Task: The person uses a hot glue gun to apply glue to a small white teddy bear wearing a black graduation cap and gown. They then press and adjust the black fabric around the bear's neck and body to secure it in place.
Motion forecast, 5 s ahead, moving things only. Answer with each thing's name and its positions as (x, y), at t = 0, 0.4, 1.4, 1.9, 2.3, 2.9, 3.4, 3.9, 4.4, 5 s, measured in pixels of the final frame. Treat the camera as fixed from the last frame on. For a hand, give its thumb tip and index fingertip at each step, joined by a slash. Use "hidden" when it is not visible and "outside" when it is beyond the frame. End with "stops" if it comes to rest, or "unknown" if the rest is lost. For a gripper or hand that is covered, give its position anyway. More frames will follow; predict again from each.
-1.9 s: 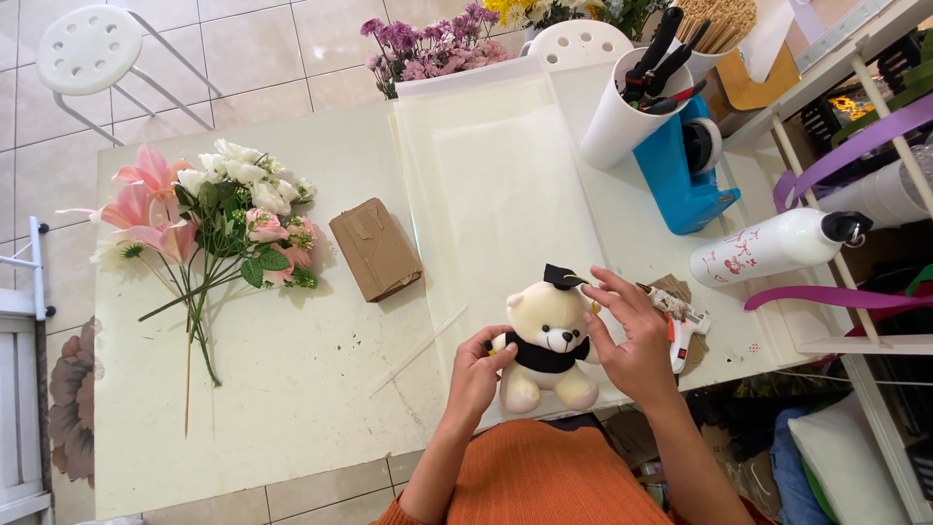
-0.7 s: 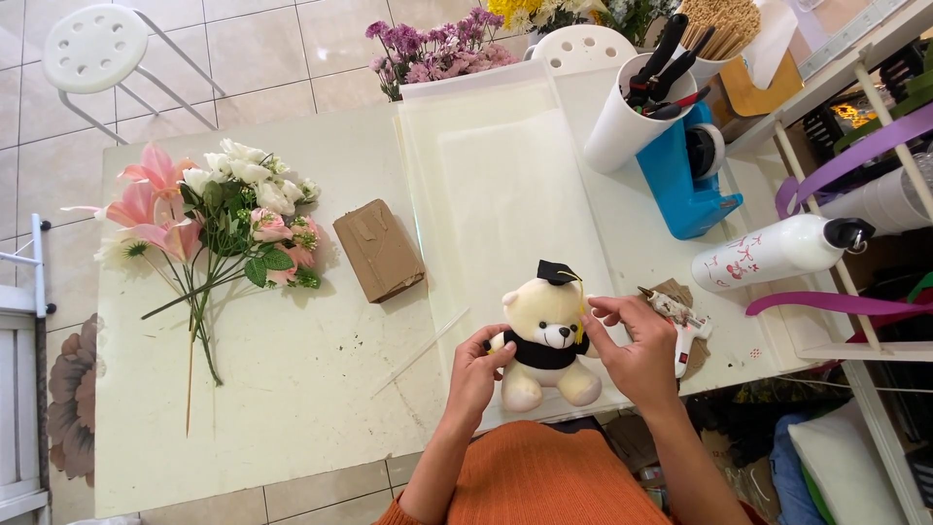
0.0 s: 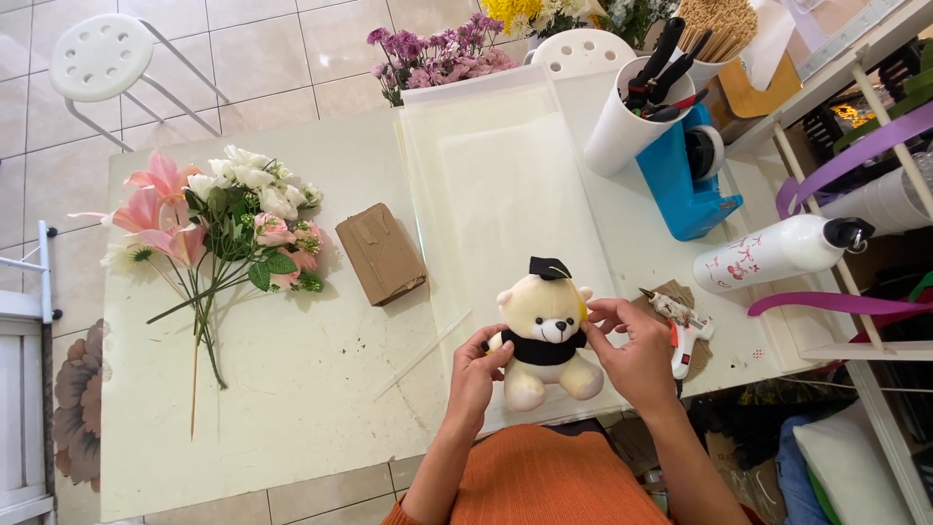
white teddy bear with black graduation cap and gown: (544, 338) (532, 331) (537, 335) (540, 331) (544, 327) (545, 323) (543, 327) (558, 305) (551, 311) (541, 307)
left hand: (511, 345)/(511, 332) (499, 339)/(502, 328) (506, 340)/(496, 353) (505, 335)/(495, 342) (501, 330)/(491, 341) (490, 326)/(496, 339) (486, 326)/(493, 343) (493, 324)/(496, 357) (536, 350)/(519, 347) (521, 355)/(519, 349)
right hand: (584, 324)/(588, 308) (574, 330)/(583, 315) (567, 336)/(573, 326) (568, 332)/(591, 326) (576, 329)/(592, 328) (573, 331)/(587, 318) (573, 334)/(582, 328) (600, 314)/(606, 305) (587, 322)/(598, 308) (566, 341)/(582, 288)

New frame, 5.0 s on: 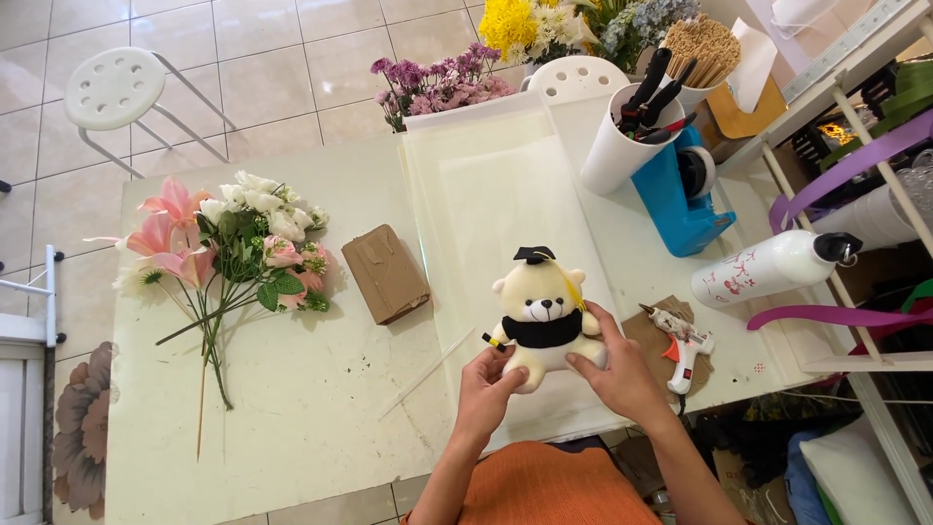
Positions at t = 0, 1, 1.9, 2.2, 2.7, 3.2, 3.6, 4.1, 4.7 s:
left hand: (524, 369)/(522, 364) (525, 363)/(516, 344) (535, 362)/(513, 352) (532, 370)/(520, 349) (518, 377)/(521, 353) (514, 348)/(504, 338) (487, 341)/(492, 358) (349, 376)/(371, 389) (361, 356)/(373, 373)
right hand: (568, 355)/(582, 303) (544, 362)/(571, 301) (552, 358)/(567, 301) (557, 362)/(570, 310) (566, 357)/(581, 299) (568, 363)/(581, 303) (568, 365)/(581, 305) (566, 365)/(578, 305) (559, 361)/(568, 301)

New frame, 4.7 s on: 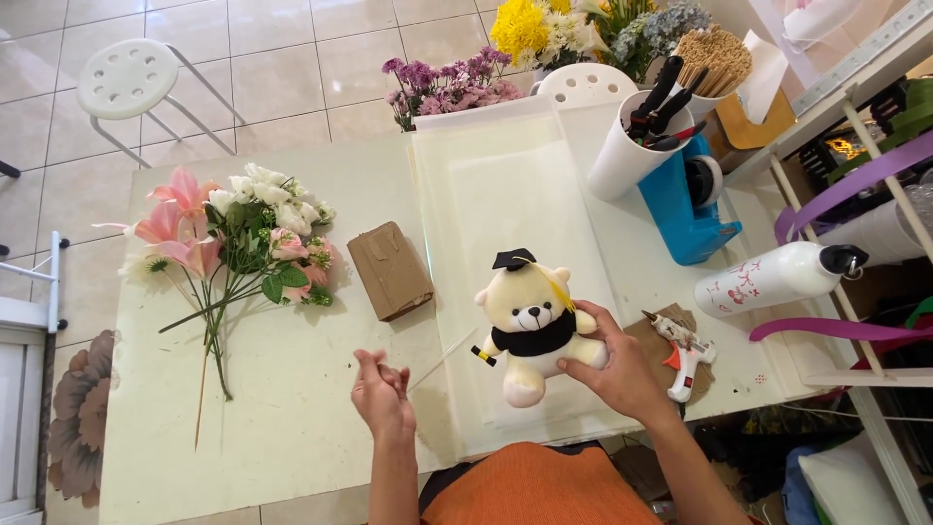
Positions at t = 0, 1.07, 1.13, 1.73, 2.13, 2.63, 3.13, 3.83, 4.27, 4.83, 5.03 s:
white teddy bear with black graduation cap and gown: (532, 327) (548, 330) (547, 330) (549, 323) (554, 319) (557, 318) (560, 316) (560, 319) (555, 320) (543, 314) (546, 314)
left hand: (362, 351)/(373, 369) (505, 345)/(511, 330) (505, 347)/(510, 331) (502, 348)/(505, 329) (497, 348)/(500, 330) (501, 350)/(502, 331) (518, 357)/(517, 339) (522, 358)/(531, 342) (524, 359)/(532, 341) (522, 358)/(523, 332) (524, 357)/(524, 331)
right hand: (560, 363)/(571, 303) (571, 365)/(585, 309) (571, 366)/(585, 309) (570, 358)/(588, 304) (576, 356)/(596, 303) (577, 355)/(601, 304) (580, 355)/(604, 304) (577, 358)/(601, 308) (573, 358)/(596, 307) (562, 352)/(585, 297) (564, 352)/(587, 299)

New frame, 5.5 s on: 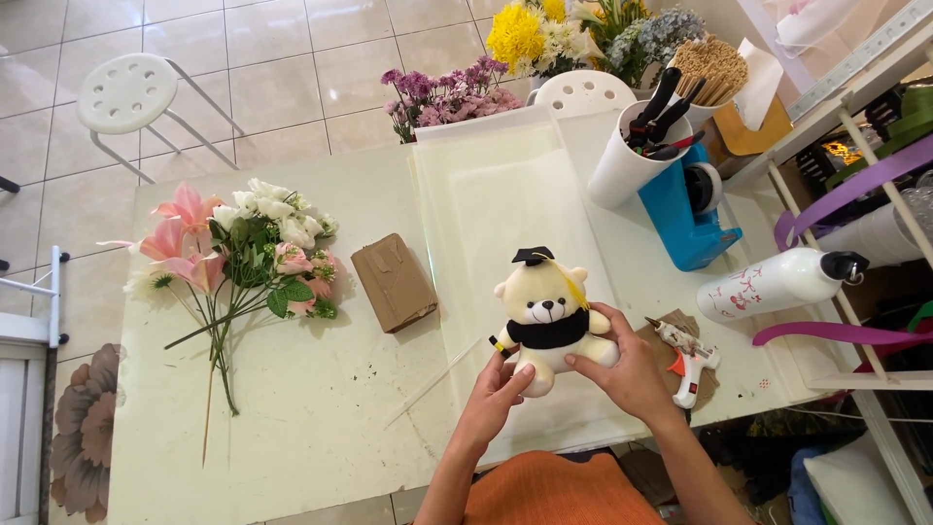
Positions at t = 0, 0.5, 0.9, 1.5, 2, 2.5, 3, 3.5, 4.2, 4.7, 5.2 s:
white teddy bear with black graduation cap and gown: (547, 321) (544, 321) (540, 335) (552, 341) (545, 333) (548, 332) (581, 312) (557, 336) (537, 341) (555, 340) (576, 339)
left hand: (529, 365)/(527, 340) (534, 369)/(524, 335) (531, 380)/(521, 343) (537, 395)/(539, 356) (525, 365)/(531, 343) (515, 362)/(521, 354) (458, 354)/(473, 380) (494, 356)/(488, 350) (558, 362)/(524, 318) (555, 369)/(549, 337) (585, 361)/(568, 324)
right hand: (567, 358)/(588, 306) (563, 360)/(583, 306) (564, 372)/(577, 315) (578, 382)/(577, 331) (566, 375)/(581, 319) (570, 372)/(586, 319) (596, 356)/(619, 311) (580, 373)/(596, 323) (550, 422)/(551, 369) (617, 369)/(617, 338) (617, 358)/(612, 352)

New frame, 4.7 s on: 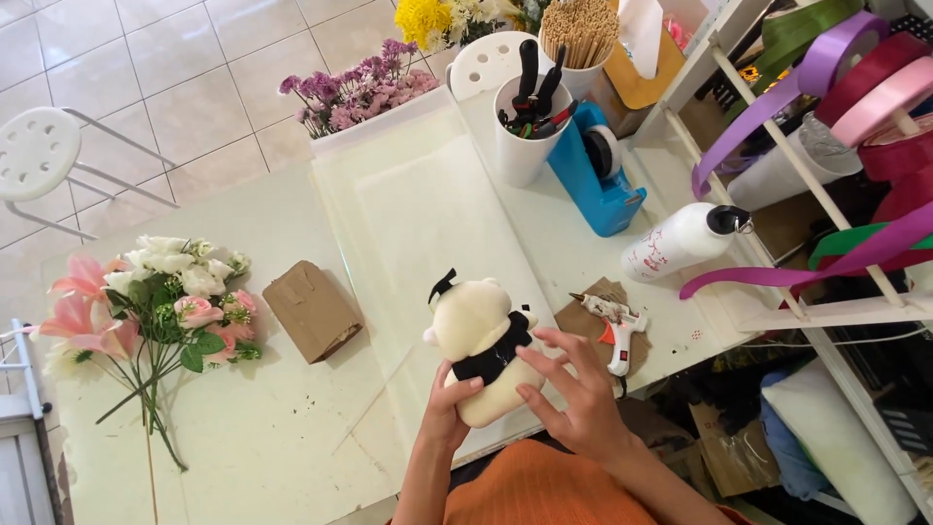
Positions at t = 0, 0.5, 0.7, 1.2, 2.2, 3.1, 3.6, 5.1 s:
white teddy bear with black graduation cap and gown: (483, 350) (497, 349) (500, 350) (501, 348) (501, 356) (509, 361) (497, 355) (505, 357)
left hand: (480, 381)/(481, 346) (501, 373)/(493, 333) (506, 371)/(492, 328) (514, 362)/(487, 328) (514, 369)/(487, 333) (514, 370)/(495, 339) (504, 364)/(481, 332) (508, 368)/(491, 342)
right hand: (519, 382)/(518, 351) (531, 366)/(527, 360) (536, 357)/(532, 360) (538, 345)/(538, 357) (525, 355)/(525, 353) (552, 343)/(539, 354) (547, 366)/(551, 392) (577, 382)/(582, 376)

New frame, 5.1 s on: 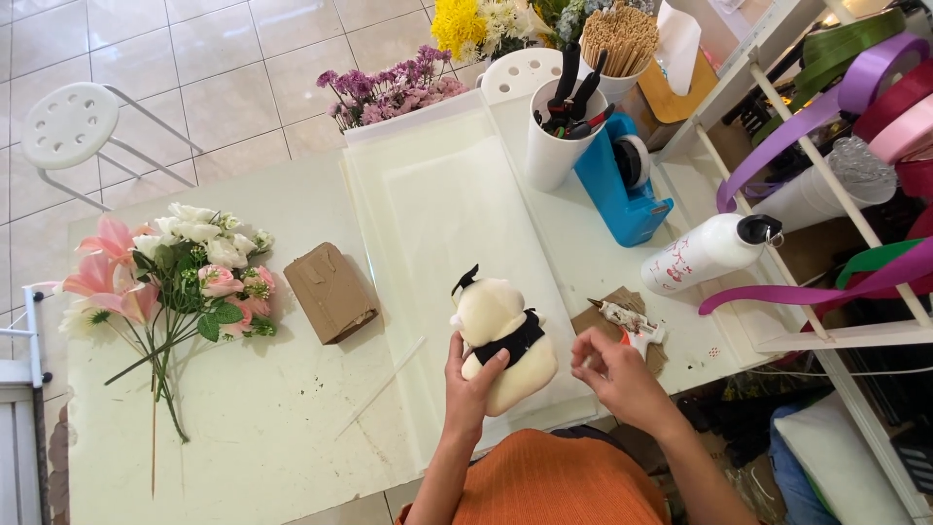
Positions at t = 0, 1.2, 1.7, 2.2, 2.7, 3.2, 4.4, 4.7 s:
right hand: (572, 370)/(578, 364) (534, 357)/(539, 364) (540, 356)/(545, 367) (551, 351)/(552, 366) (546, 353)/(562, 374) (533, 344)/(536, 348) (550, 355)/(549, 380) (574, 411)/(575, 389)

